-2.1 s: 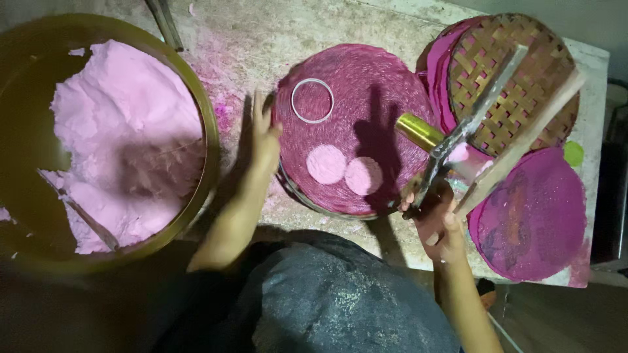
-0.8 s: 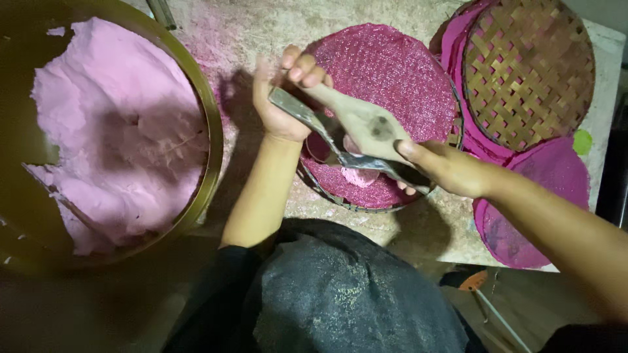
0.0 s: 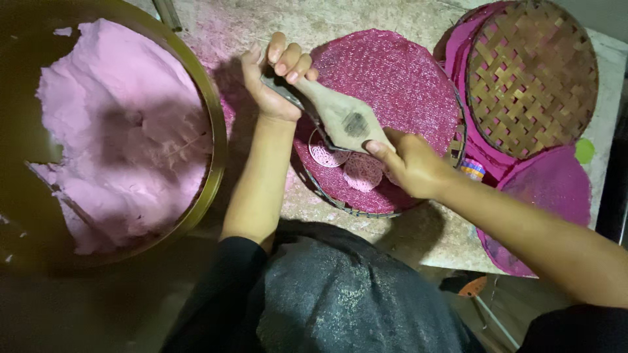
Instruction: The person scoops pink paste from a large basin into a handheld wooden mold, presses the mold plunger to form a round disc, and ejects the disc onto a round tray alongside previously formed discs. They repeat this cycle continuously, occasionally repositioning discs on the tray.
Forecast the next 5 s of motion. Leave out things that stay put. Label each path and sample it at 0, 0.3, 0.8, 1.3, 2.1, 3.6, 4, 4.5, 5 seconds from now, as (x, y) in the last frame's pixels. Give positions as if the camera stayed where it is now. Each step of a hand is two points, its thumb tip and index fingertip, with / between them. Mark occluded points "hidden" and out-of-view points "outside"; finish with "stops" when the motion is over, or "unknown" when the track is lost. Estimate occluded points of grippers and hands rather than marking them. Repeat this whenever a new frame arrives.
wooden dough press with brass tube: (341, 120) (344, 130) (348, 112) (429, 127) (492, 173) (342, 130) (348, 114) (376, 115) (354, 208)
round bamboo tray with magenta mesh liner: (376, 122) (376, 122) (376, 122) (376, 122) (381, 138) stops
left hand: (251, 38)/(271, 54) (264, 59)/(280, 72) (264, 43)/(282, 57) (327, 170)/(327, 113) (296, 127)/(278, 86) (267, 64)/(276, 80) (278, 44)/(288, 62) (310, 42)/(313, 63) (416, 224)/(418, 224)
right hand: (370, 144)/(371, 138) (375, 145)/(382, 162) (375, 135)/(378, 131) (464, 187)/(419, 167) (500, 227)/(461, 199) (371, 141)/(374, 150) (375, 130)/(383, 131) (412, 127)/(420, 136) (403, 256)/(428, 176)

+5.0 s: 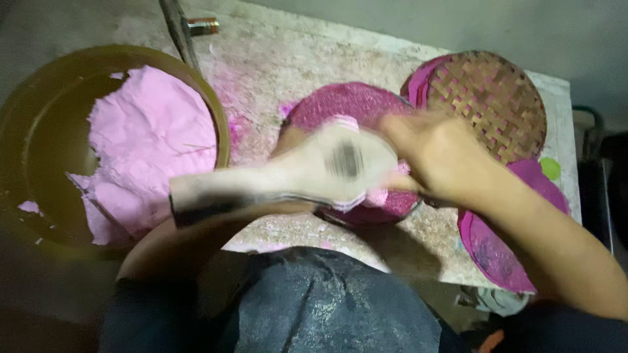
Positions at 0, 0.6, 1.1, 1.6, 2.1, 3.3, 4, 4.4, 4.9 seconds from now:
wooden dough press with brass tube: (324, 172) (309, 268) (299, 174) (269, 168) (268, 166) (119, 155) outside outside (22, 185)
flat wooden spatula: (106, 211) (106, 211) (106, 211) (106, 211) (106, 211) hidden hidden hidden (123, 101)
incomplete pink dough disc: (318, 154) (318, 154) hidden hidden hidden (178, 132) hidden hidden hidden
left hand: (375, 185)/(378, 187) (294, 259)/(295, 243) (276, 207)/(295, 205) (276, 196)/(278, 177) (278, 192)/(277, 171) (147, 160)/(126, 152) (23, 162)/(21, 156) outside/(13, 199) (43, 215)/(52, 209)
right hand: (360, 199)/(377, 142) (375, 276)/(369, 262) (378, 125)/(372, 115) (311, 161)/(324, 111) (316, 162)/(314, 152) (158, 140)/(152, 121) (19, 159)/(11, 134) (114, 151)/(119, 138) (165, 106)/(140, 97)

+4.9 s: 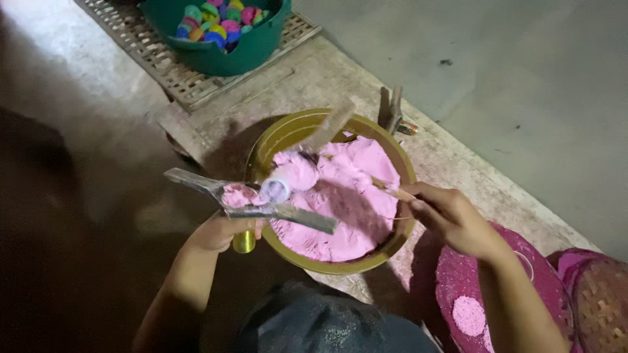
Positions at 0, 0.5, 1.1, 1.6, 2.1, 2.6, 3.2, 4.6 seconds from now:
wooden dough press with brass tube: (263, 192) (283, 184) (285, 177) (309, 185) (274, 156) (299, 148) (317, 187) (300, 175)
flat wooden spatula: (388, 189) (369, 180) (391, 182) (360, 192) (322, 166) (344, 169) hidden (319, 191)
left hand: (260, 220)/(264, 218) (291, 210)/(296, 202) (292, 202)/(295, 189) (316, 198)/(316, 155) (289, 167)/(280, 144) (315, 167)/(299, 127) (317, 198)/(328, 175) (304, 186)/(300, 148)
right hand: (408, 206)/(393, 189) (385, 198)/(374, 174) (406, 197)/(393, 182) (396, 198)/(384, 187) (367, 199)/(354, 179) (354, 189)/(349, 171) (352, 206)/(355, 205) (354, 208)/(336, 181)

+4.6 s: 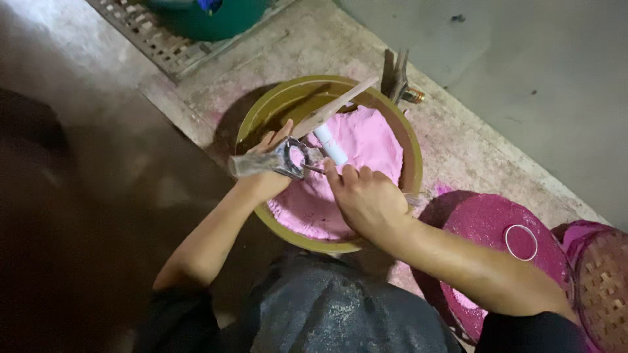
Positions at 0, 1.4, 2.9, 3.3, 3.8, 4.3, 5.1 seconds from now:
wooden dough press with brass tube: (296, 151) (308, 172) (262, 130) (324, 168) (422, 320) (549, 347) outside
white plastic ring: (521, 241) (521, 241) (521, 241) (521, 241) (521, 241) (521, 241) (455, 261)
flat wooden spatula: (316, 169) (333, 182) (298, 172) (286, 181) (272, 191) (258, 202) (258, 202)
left hand: (301, 162)/(296, 122) (314, 191)/(318, 154) (278, 131)/(251, 91) (319, 201)/(328, 198) (404, 319)/(425, 309) (531, 343)/(533, 329) (442, 247)/(438, 241)
right hand: (354, 187)/(335, 158) (352, 192)/(345, 175) (316, 199)/(305, 176) (390, 176)/(390, 115) outside outside outside

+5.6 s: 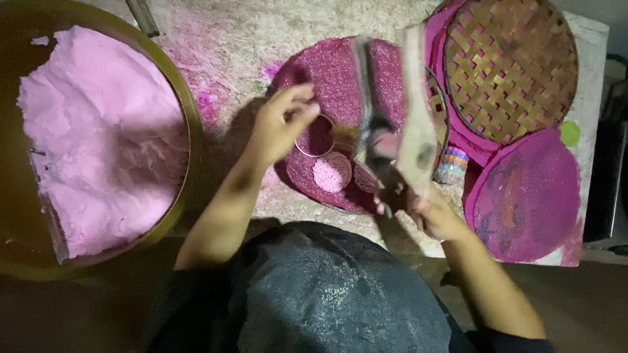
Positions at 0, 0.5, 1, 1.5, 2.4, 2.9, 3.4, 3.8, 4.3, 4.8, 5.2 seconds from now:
wooden dough press with brass tube: (392, 142) (350, 131) (336, 119) (319, 109) (315, 107) (447, 127) (496, 168) (478, 164) (382, 131) (315, 107) (327, 110)
white plastic ring: (315, 135) (315, 135) (315, 135) (315, 135) (315, 135) (309, 141) (313, 91) (306, 120) (304, 126) stops
left hand: (310, 95)/(312, 84) (260, 55)/(276, 51) (250, 45)/(262, 54) (229, 11)/(246, 27) (229, 22)/(257, 33) (307, 166)/(319, 112) (295, 87)/(276, 42) (291, 145)/(299, 135) (291, 96)/(306, 72) (206, 36)/(241, 57) (233, 47)/(260, 70)
right hand: (420, 200)/(387, 168) (406, 140)/(390, 168) (371, 140)/(377, 160) (351, 136)/(354, 132) (348, 135)/(344, 128) (456, 198)/(431, 159) (499, 225)/(455, 197) (490, 217)/(453, 208) (416, 167)/(385, 171) (348, 121)/(360, 137) (353, 127)/(369, 130)

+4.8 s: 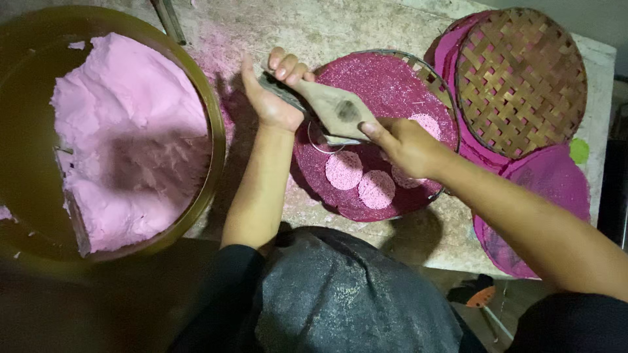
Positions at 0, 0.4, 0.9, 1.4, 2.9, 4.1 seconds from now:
wooden dough press with brass tube: (336, 112) (346, 115) (328, 118) (347, 69) outside outside
flat wooden spatula: (74, 210) (74, 210) (74, 210) (74, 210) (37, 173) (87, 141)
left hand: (239, 44)/(270, 64) (261, 55)/(285, 77) (239, 54)/(271, 74) (344, 130)/(314, 55) outside (52, 180)/outside
right hand: (366, 125)/(376, 141) (370, 131)/(384, 135) (349, 129)/(355, 130) (381, 114)/(405, 94) (45, 201)/(54, 192) (137, 131)/(119, 124)

